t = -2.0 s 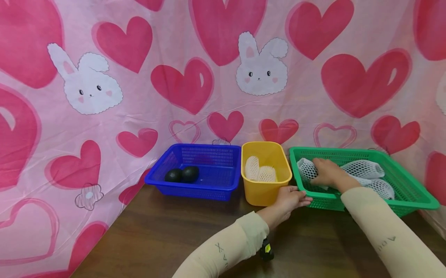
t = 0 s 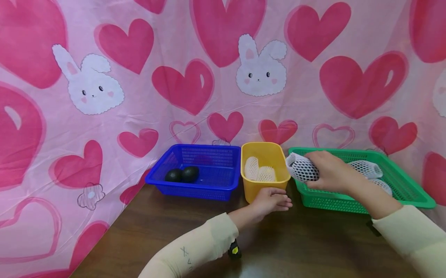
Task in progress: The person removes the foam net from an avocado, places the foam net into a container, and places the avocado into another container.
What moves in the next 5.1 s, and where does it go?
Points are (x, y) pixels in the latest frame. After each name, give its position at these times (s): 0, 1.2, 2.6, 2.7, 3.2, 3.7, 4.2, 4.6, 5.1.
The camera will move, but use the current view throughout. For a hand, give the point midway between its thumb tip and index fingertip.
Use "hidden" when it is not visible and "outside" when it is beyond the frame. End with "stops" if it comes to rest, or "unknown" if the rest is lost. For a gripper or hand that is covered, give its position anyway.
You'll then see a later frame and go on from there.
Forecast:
dark green avocado: (305, 170) (277, 203) (260, 219) (260, 219) (261, 218) stops
white foam net: (302, 168) (275, 201) (258, 218) (258, 218) (259, 217) (262, 218) stops
left hand: (290, 197) (254, 201) (245, 211) (245, 212) (248, 214) (248, 214) (252, 212) (253, 216) (255, 220)
right hand: (307, 174) (279, 208) (264, 223) (264, 223) (263, 223) (270, 222) stops

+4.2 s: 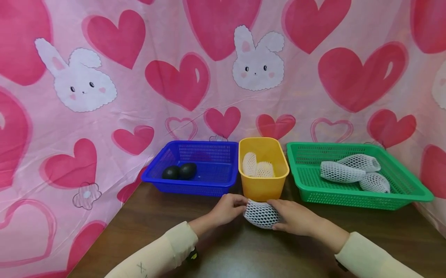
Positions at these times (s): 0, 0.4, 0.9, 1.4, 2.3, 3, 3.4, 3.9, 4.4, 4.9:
dark green avocado: (263, 214) (263, 215) (262, 214) (261, 213) (258, 213) (252, 212) (251, 211) (250, 211) (247, 210) (241, 206)
left hand: (250, 208) (252, 212) (254, 217) (255, 219) (253, 220) (250, 213) (248, 214) (249, 213) (248, 212) (242, 207)
right hand: (271, 218) (270, 218) (269, 217) (269, 218) (271, 220) (273, 218) (274, 219) (270, 221) (273, 221) (280, 216)

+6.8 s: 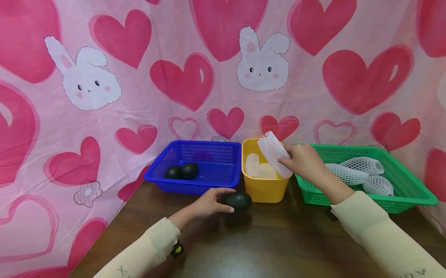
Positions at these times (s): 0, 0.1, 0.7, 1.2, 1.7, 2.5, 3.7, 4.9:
dark green avocado: (237, 202) (237, 202) (237, 201) (236, 201) (237, 202) (236, 202) (236, 200) (217, 173)
white foam net: (275, 154) (274, 152) (273, 143) (269, 144) (269, 147) (269, 152) (272, 160) (272, 160)
left hand: (236, 202) (236, 202) (235, 202) (235, 202) (235, 203) (234, 203) (234, 201) (213, 174)
right hand: (282, 160) (280, 157) (279, 150) (275, 153) (274, 157) (273, 162) (267, 159) (264, 160)

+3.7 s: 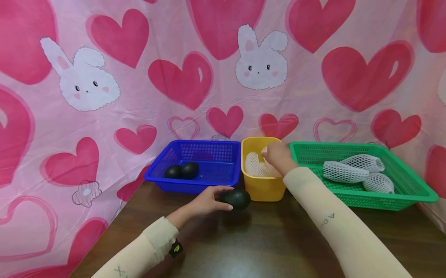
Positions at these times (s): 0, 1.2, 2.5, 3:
dark green avocado: (236, 199) (216, 173) (196, 166) (191, 171)
left hand: (234, 200) (213, 174) (194, 165) (189, 172)
right hand: (267, 158) (263, 159) (233, 192) (231, 186)

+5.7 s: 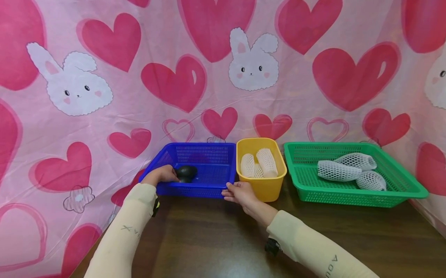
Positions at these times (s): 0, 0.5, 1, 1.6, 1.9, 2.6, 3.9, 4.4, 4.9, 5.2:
right hand: (227, 187) (227, 188) (234, 190) (257, 177) (272, 168) (307, 153) (335, 155) (335, 160) (336, 164) (334, 168)

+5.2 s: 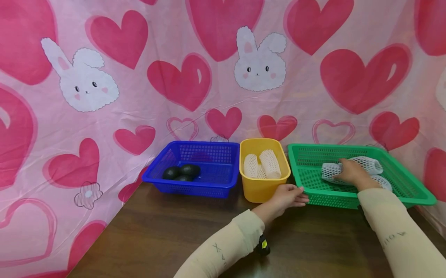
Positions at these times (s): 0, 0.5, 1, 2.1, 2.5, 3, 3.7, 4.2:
avocado in white foam net: (337, 174) (334, 171) (334, 172) (333, 171) (332, 164) (335, 157) (322, 155) (309, 163)
left hand: (307, 191) (307, 192) (307, 192) (307, 192) (307, 192) (307, 192) (297, 199) (274, 195)
right hand: (339, 171) (336, 174) (336, 174) (334, 172) (336, 165) (337, 159) (325, 157) (311, 167)

